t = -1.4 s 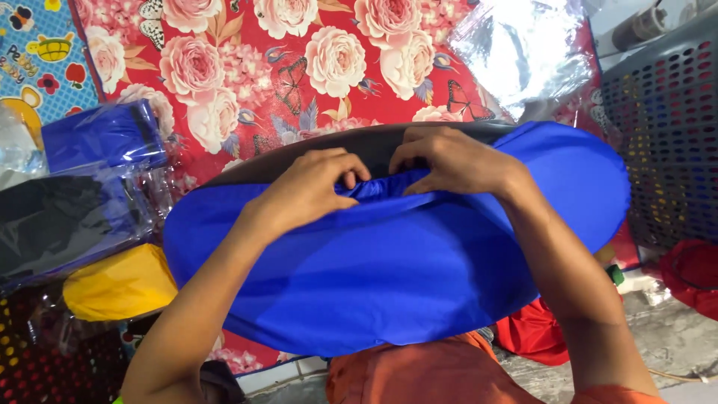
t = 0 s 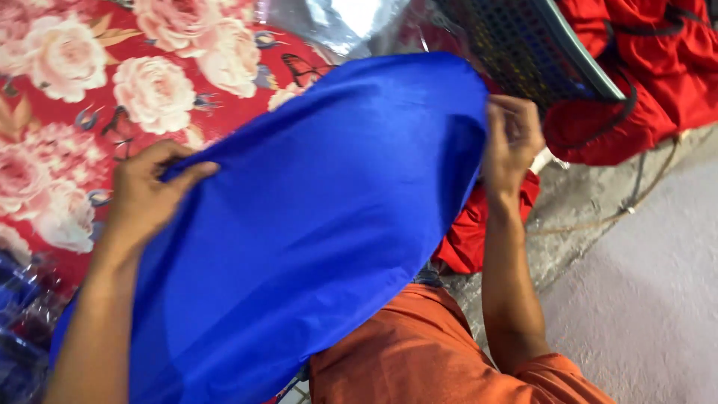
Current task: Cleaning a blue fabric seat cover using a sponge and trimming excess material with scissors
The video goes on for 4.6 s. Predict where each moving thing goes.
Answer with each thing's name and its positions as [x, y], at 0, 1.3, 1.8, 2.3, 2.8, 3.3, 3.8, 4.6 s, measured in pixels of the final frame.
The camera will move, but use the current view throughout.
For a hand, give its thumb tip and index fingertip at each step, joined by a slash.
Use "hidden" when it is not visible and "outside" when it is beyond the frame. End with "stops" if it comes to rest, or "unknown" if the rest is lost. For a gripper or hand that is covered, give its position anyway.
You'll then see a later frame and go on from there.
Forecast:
seat with blue fabric cover: [297, 230] [309, 217] [301, 215] [308, 214] [308, 214] [308, 214] [308, 214] [303, 210]
yellow sponge: hidden [535, 132] [512, 126] [466, 106] [390, 99] [419, 95] [397, 105] [329, 106]
left hand: [209, 170]/[196, 159] [313, 58]/[299, 74] [369, 77]/[346, 72] [440, 79]/[431, 46] [348, 51]/[350, 53] [69, 154]/[53, 115] [260, 74]/[251, 64] [313, 85]/[315, 84]
right hand: [484, 112]/[486, 106] [549, 133]/[550, 119] [534, 123]/[520, 105] [492, 92]/[467, 77] [409, 76]/[384, 74] [447, 78]/[406, 73] [385, 121]/[432, 80] [347, 115]/[341, 109]

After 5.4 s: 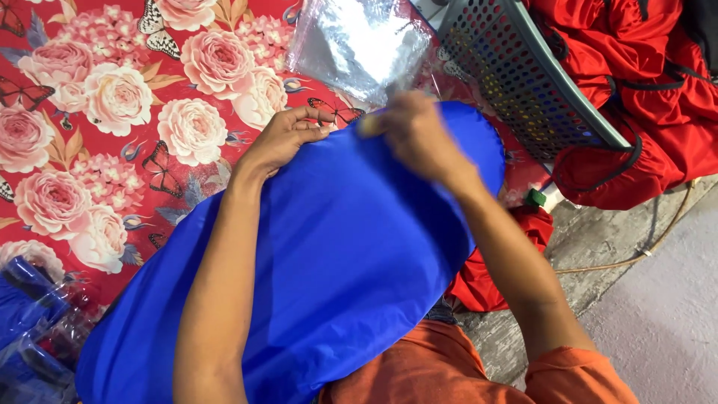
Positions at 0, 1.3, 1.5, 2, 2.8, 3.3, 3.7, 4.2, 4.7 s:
seat with blue fabric cover: [305, 258] [311, 245] [309, 243] [308, 240] [310, 234] [311, 234] [316, 234] [312, 235] [310, 237]
yellow sponge: [371, 126] [394, 183] [427, 160] [421, 189] [423, 230] [523, 196] [467, 233] [505, 201] [520, 156]
right hand: [387, 128]/[381, 131] [421, 182]/[411, 192] [446, 170]/[434, 169] [438, 197]/[434, 196] [440, 240]/[437, 240] [516, 212]/[528, 207] [470, 237]/[471, 237] [503, 211]/[509, 205] [519, 170]/[520, 154]

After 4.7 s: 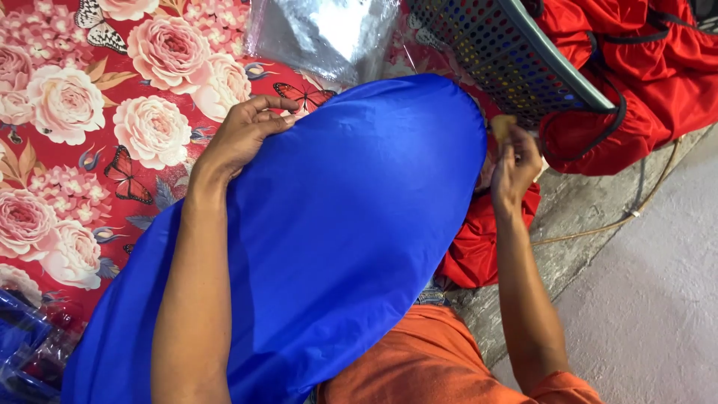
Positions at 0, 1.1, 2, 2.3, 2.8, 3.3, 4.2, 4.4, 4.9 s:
seat with blue fabric cover: [286, 241] [278, 255] [280, 267] [290, 255] [292, 250] [289, 249] [287, 242] [284, 244] [295, 279]
yellow sponge: [504, 129] [421, 51] [341, 82] [368, 56] [298, 114] [410, 73] [377, 168] [382, 164] [472, 177]
left hand: [293, 123]/[293, 106] [290, 127]/[295, 112] [304, 139]/[300, 133] [301, 108]/[299, 110] [294, 118]/[295, 115] [296, 121]/[293, 114] [290, 113]/[294, 101] [282, 118]/[287, 107] [447, 380]/[448, 362]
right hand: [504, 144]/[504, 127] [421, 63]/[411, 55] [358, 84]/[345, 77] [383, 64]/[371, 52] [317, 109]/[303, 100] [419, 73]/[411, 77] [404, 174]/[389, 178] [400, 170]/[386, 168] [480, 194]/[489, 187]

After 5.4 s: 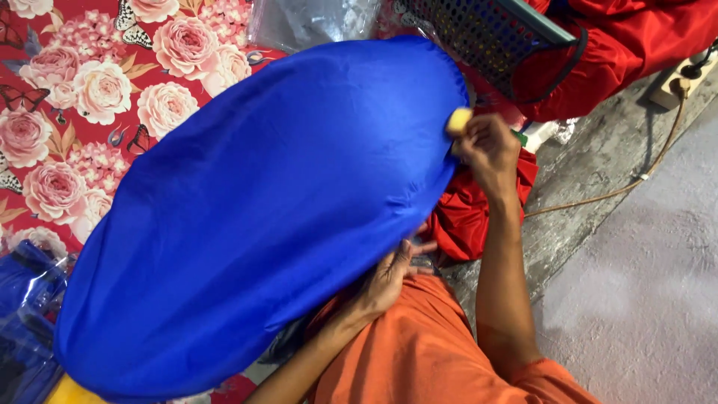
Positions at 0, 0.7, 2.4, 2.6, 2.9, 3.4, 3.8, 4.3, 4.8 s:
seat with blue fabric cover: [260, 208] [254, 210] hidden [224, 196] [220, 211] [250, 203] [244, 200] [247, 195] [248, 187]
yellow sponge: [459, 122] [449, 146] [234, 235] [211, 267] [298, 177] [158, 257] [248, 155] [149, 191] [214, 137]
left hand: [406, 233]/[424, 217] [417, 255]/[408, 211] unknown
right hand: [459, 136]/[459, 125] [439, 152]/[448, 136] [264, 244]/[252, 247] [237, 270]/[218, 271] [309, 181]/[302, 180] [200, 257]/[171, 261] [267, 162]/[253, 154] [190, 203]/[158, 199] [231, 142]/[221, 142]

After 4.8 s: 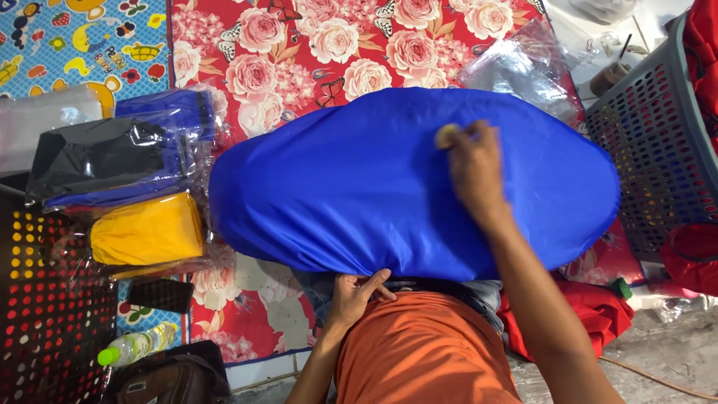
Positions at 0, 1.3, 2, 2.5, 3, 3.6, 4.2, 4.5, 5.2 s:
seat with blue fabric cover: [413, 185] [413, 184] [402, 190] [398, 184] [405, 181] [411, 188] [419, 186] [414, 186] [414, 177]
yellow sponge: [448, 137] [377, 94] [374, 97] [372, 100] [292, 197] [361, 259] [313, 250] [406, 300] [236, 230]
left hand: [388, 272]/[389, 293] [384, 274]/[380, 289] [381, 276]/[369, 295] [349, 254]/[360, 285] [353, 267]/[362, 286] [302, 272]/[313, 275] [311, 275]/[318, 274] [307, 270]/[316, 270] [313, 266]/[316, 265]
right hand: [455, 147]/[449, 143] [388, 107]/[380, 98] [495, 97]/[495, 92] [390, 119]/[377, 102] [302, 201]/[302, 205] [390, 259]/[364, 256] [331, 255]/[314, 249] [389, 291]/[404, 295] [245, 234]/[248, 238]

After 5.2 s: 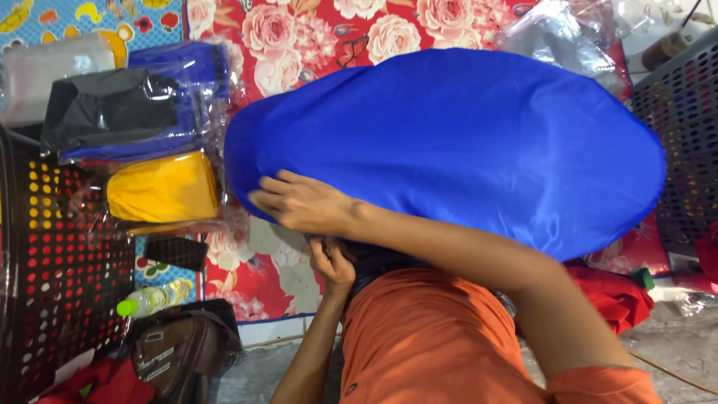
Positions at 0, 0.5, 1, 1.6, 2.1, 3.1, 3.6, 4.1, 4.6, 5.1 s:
seat with blue fabric cover: [443, 155] [436, 152] [457, 152] [445, 149] [445, 148] [443, 153] [427, 147] [437, 153] [440, 151] [427, 148]
yellow sponge: [258, 200] [363, 275] hidden hidden hidden [195, 198] hidden hidden hidden hidden
left hand: [331, 240]/[334, 239] [272, 246]/[302, 247] [274, 225]/[277, 221] [273, 221]/[280, 225] [286, 225]/[289, 226] [273, 233]/[277, 223] [278, 232]/[274, 234] [273, 232]/[272, 221] [286, 232]/[280, 245] [285, 238]/[277, 240]
right hand: [267, 205]/[270, 209] [366, 260]/[364, 267] [240, 197]/[244, 203] [342, 268]/[342, 271] [312, 295]/[308, 297] [206, 188]/[207, 194] [290, 243]/[291, 239] [243, 227]/[244, 231] [215, 164]/[218, 174] [204, 159]/[205, 161]

